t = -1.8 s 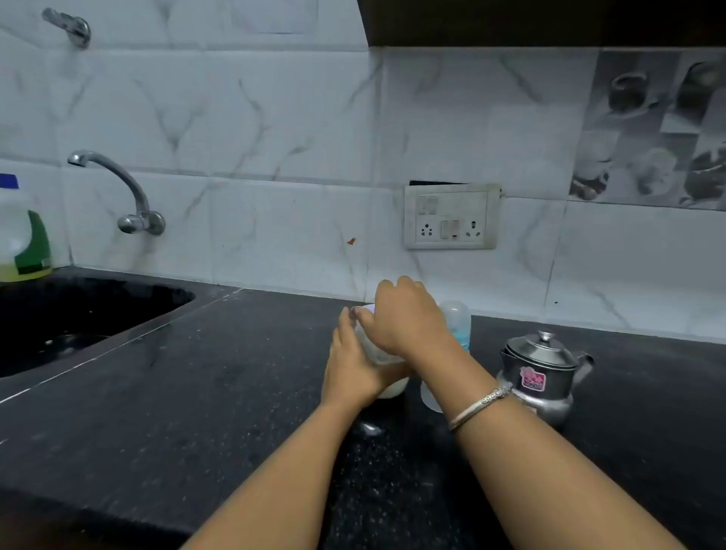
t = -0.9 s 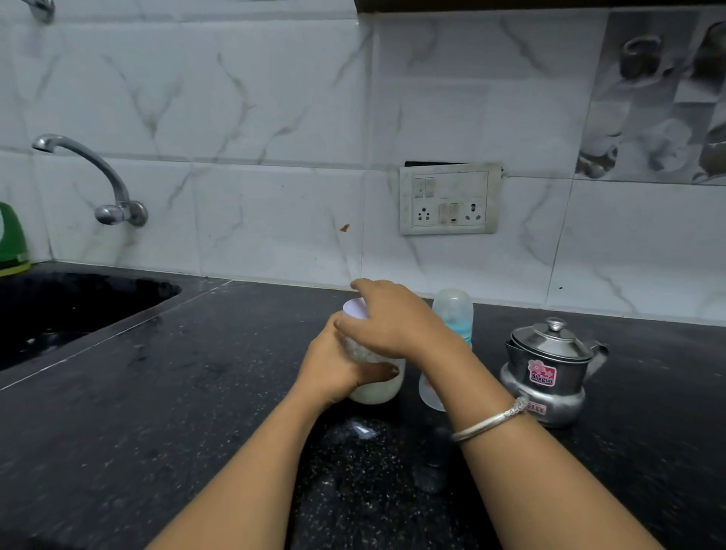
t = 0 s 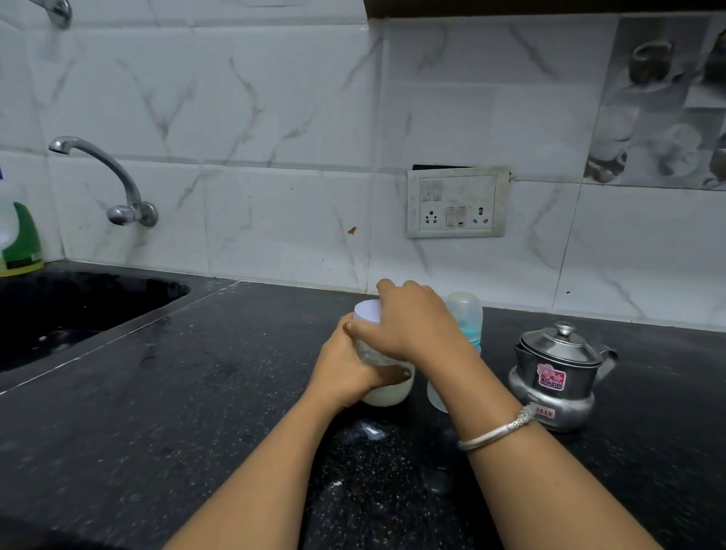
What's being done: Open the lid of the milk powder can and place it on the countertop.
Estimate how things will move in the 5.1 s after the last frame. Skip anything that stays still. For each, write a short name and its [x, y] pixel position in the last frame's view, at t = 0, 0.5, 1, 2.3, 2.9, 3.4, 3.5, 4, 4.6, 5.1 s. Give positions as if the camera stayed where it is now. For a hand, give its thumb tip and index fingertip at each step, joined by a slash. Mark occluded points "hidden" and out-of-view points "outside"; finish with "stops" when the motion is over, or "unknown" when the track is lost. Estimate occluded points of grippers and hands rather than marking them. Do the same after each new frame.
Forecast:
lavender jar lid: [374, 311] [374, 312] [373, 310] [371, 307] [371, 310] [379, 273] [381, 267] [479, 354] [631, 482] [664, 479]
left hand: [412, 374]/[382, 321] [412, 375]/[382, 324] [410, 375]/[381, 320] [409, 375]/[374, 310] [412, 373]/[377, 312] [405, 372]/[372, 312] [415, 373]/[368, 308] [484, 408]/[448, 326] [627, 530]/[567, 397] [644, 502]/[606, 400]
right hand: [352, 317]/[383, 295] [359, 319]/[368, 300] [352, 313]/[373, 289] [360, 312]/[352, 282] [348, 321]/[371, 287] [358, 285]/[364, 245] [356, 281]/[358, 239] [461, 380]/[478, 313] [631, 524]/[614, 457] [650, 496]/[685, 494]

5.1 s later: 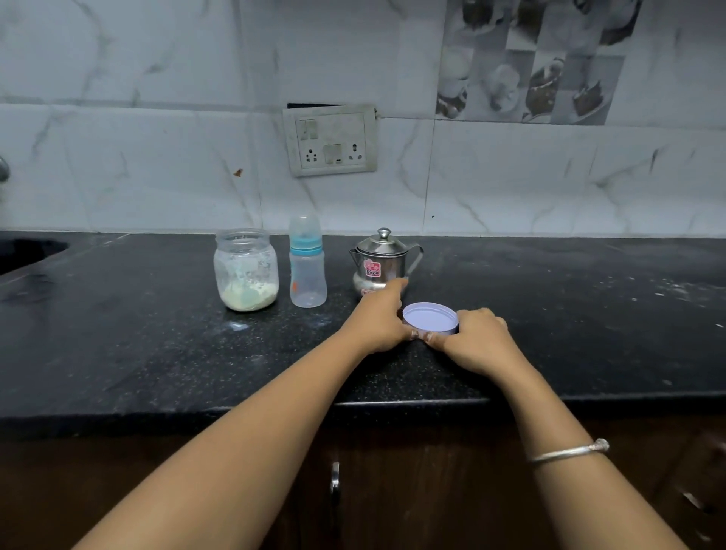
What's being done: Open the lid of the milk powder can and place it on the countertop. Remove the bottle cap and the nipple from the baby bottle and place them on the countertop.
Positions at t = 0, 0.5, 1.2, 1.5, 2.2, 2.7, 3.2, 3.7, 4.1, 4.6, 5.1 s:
clear baby bottle: [307, 279] [307, 279] [308, 280] [310, 276] [312, 289] [311, 287] [308, 289] stops
clear bottle cap: [305, 227] [305, 227] [305, 227] [302, 225] [296, 226] [314, 202] [336, 199] [341, 295] [339, 298] [337, 304] [334, 310]
left hand: [417, 334]/[406, 278] [323, 278]/[322, 247] [297, 258]/[283, 223] [318, 266]/[302, 232] [320, 274]/[304, 241] [323, 273]/[305, 241] [319, 274]/[301, 241] [316, 276]/[294, 242] [318, 278]/[295, 243] [312, 284]/[297, 254] [315, 286]/[297, 259]
right hand: [420, 330]/[451, 329] [331, 283]/[336, 238] [289, 250]/[330, 208] [288, 243]/[312, 224] [310, 224]/[310, 208] [308, 215]/[325, 193] [329, 209]/[352, 191] [332, 295]/[343, 277] [326, 279]/[349, 256] [280, 253]/[308, 244] [281, 252]/[301, 246]

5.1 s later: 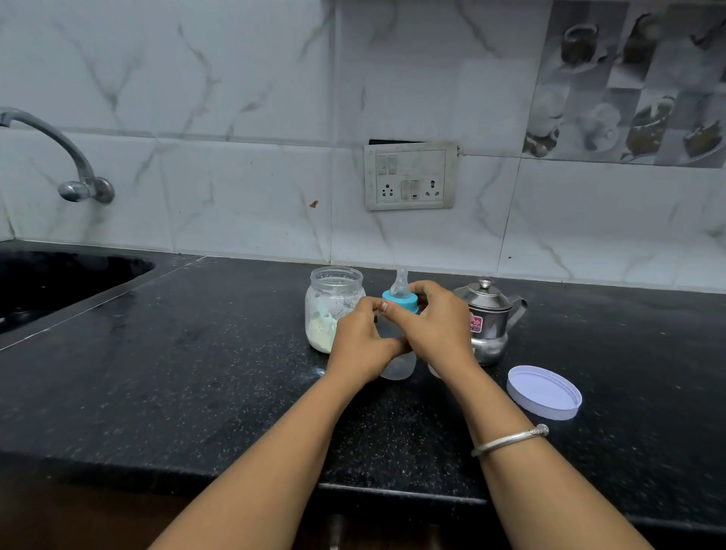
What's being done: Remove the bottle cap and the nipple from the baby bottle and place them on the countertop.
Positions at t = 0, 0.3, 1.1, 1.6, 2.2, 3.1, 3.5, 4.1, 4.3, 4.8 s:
bottle nipple with blue ring: [399, 297] [399, 297] [397, 298] [398, 299] [397, 299] [398, 299] [398, 297] [398, 298] [400, 294] [436, 292]
right hand: [379, 299]/[397, 293] [378, 300]/[396, 288] [368, 300]/[402, 281] [371, 307]/[409, 269] [384, 310]/[405, 270] [374, 308]/[412, 271] [379, 305]/[413, 272] [382, 308]/[396, 281] [377, 298]/[391, 280] [423, 297]/[445, 275]

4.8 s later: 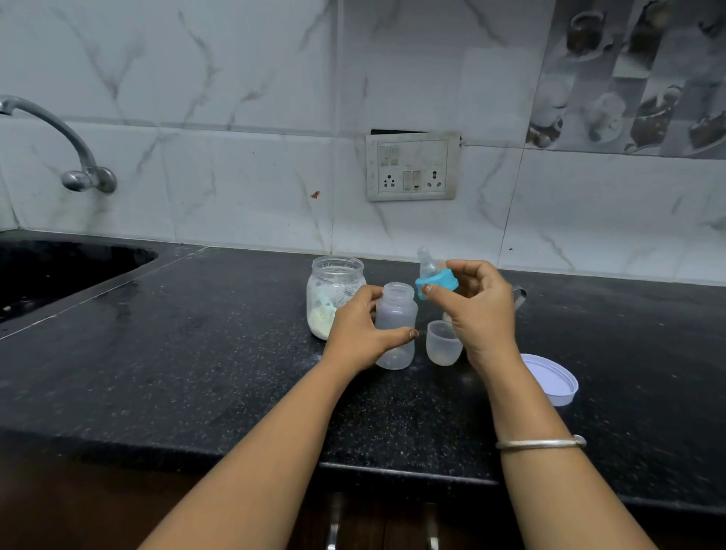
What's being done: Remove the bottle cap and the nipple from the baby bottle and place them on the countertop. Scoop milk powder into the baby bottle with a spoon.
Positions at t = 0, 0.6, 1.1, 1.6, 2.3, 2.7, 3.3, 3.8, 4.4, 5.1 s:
clear baby bottle: [396, 328] [396, 328] [396, 328] [396, 330] [373, 330] [355, 329] stops
bottle nipple with blue ring: [436, 280] [448, 359] [448, 367] [394, 367] stops
left hand: [417, 333]/[390, 292] [415, 334]/[387, 292] [416, 335]/[386, 293] [419, 336]/[390, 288] [384, 320]/[371, 298] [374, 323]/[343, 286] [322, 313]/[302, 266] [345, 324]/[331, 268] [348, 325]/[322, 269] [351, 324]/[325, 268]
right hand: [423, 285]/[445, 263] [445, 375]/[453, 348] [436, 378]/[445, 350] [431, 345]/[442, 328] [371, 311]/[379, 295] [363, 311]/[369, 299] [349, 252]/[342, 254] [334, 264]/[343, 269] [333, 276]/[339, 282] [340, 267]/[338, 269]

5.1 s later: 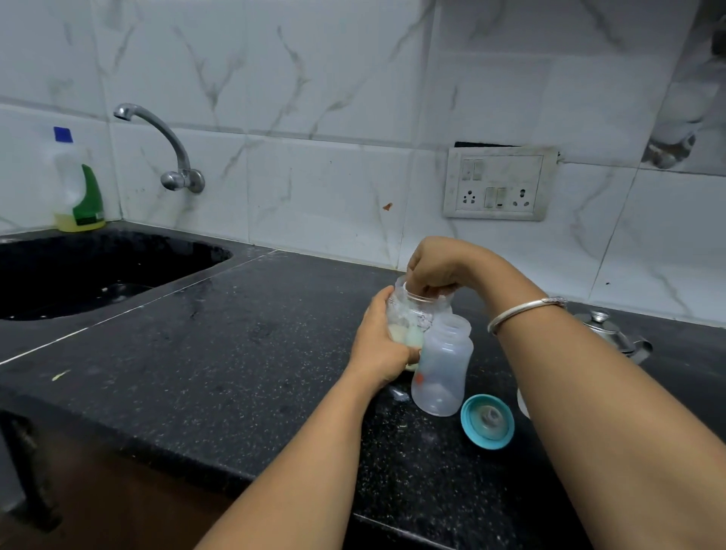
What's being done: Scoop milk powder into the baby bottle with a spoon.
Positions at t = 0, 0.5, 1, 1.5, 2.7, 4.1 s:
glass milk powder jar: [415, 318] [408, 309] [406, 305] [408, 307] [410, 307] [410, 316]
pale green measuring spoon: [413, 324] [406, 311] [406, 310] [405, 311] [411, 308] [422, 290]
left hand: [430, 356]/[404, 289] [422, 341]/[392, 275] [421, 332]/[390, 273] [417, 334]/[390, 272] [421, 339]/[389, 271] [429, 341]/[392, 284]
right hand: [421, 290]/[419, 292] [419, 289]/[406, 289] [424, 283]/[412, 295] [416, 298]/[405, 299] [427, 293]/[421, 293] [453, 279]/[453, 283]

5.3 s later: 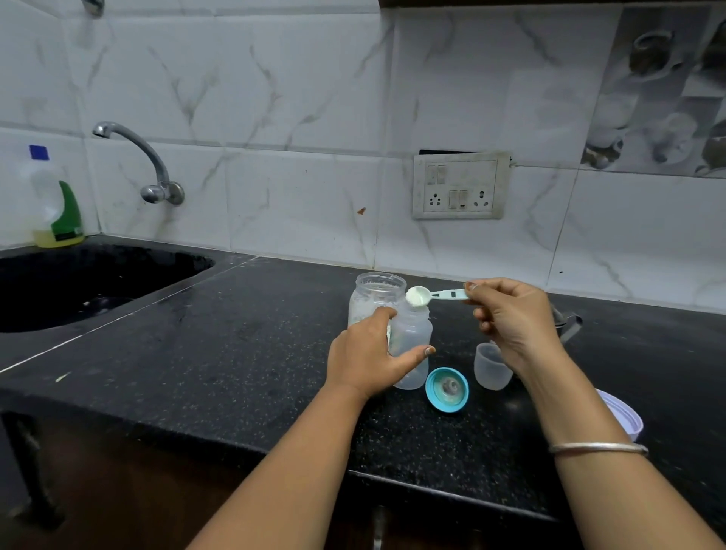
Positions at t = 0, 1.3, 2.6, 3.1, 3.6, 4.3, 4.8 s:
pale green measuring spoon: [431, 295] [422, 300] [422, 303] [421, 299] [423, 303] [427, 275] [389, 283]
left hand: [430, 341]/[395, 305] [425, 340]/[395, 311] [427, 341]/[396, 311] [427, 340]/[396, 306] [427, 340]/[396, 308] [432, 344]/[393, 303] [372, 314]/[362, 288]
right hand: [465, 287]/[465, 287] [458, 287]/[450, 284] [458, 294]/[452, 292] [462, 289]/[452, 290] [472, 298]/[454, 295] [465, 269]/[461, 266] [387, 268]/[396, 269]

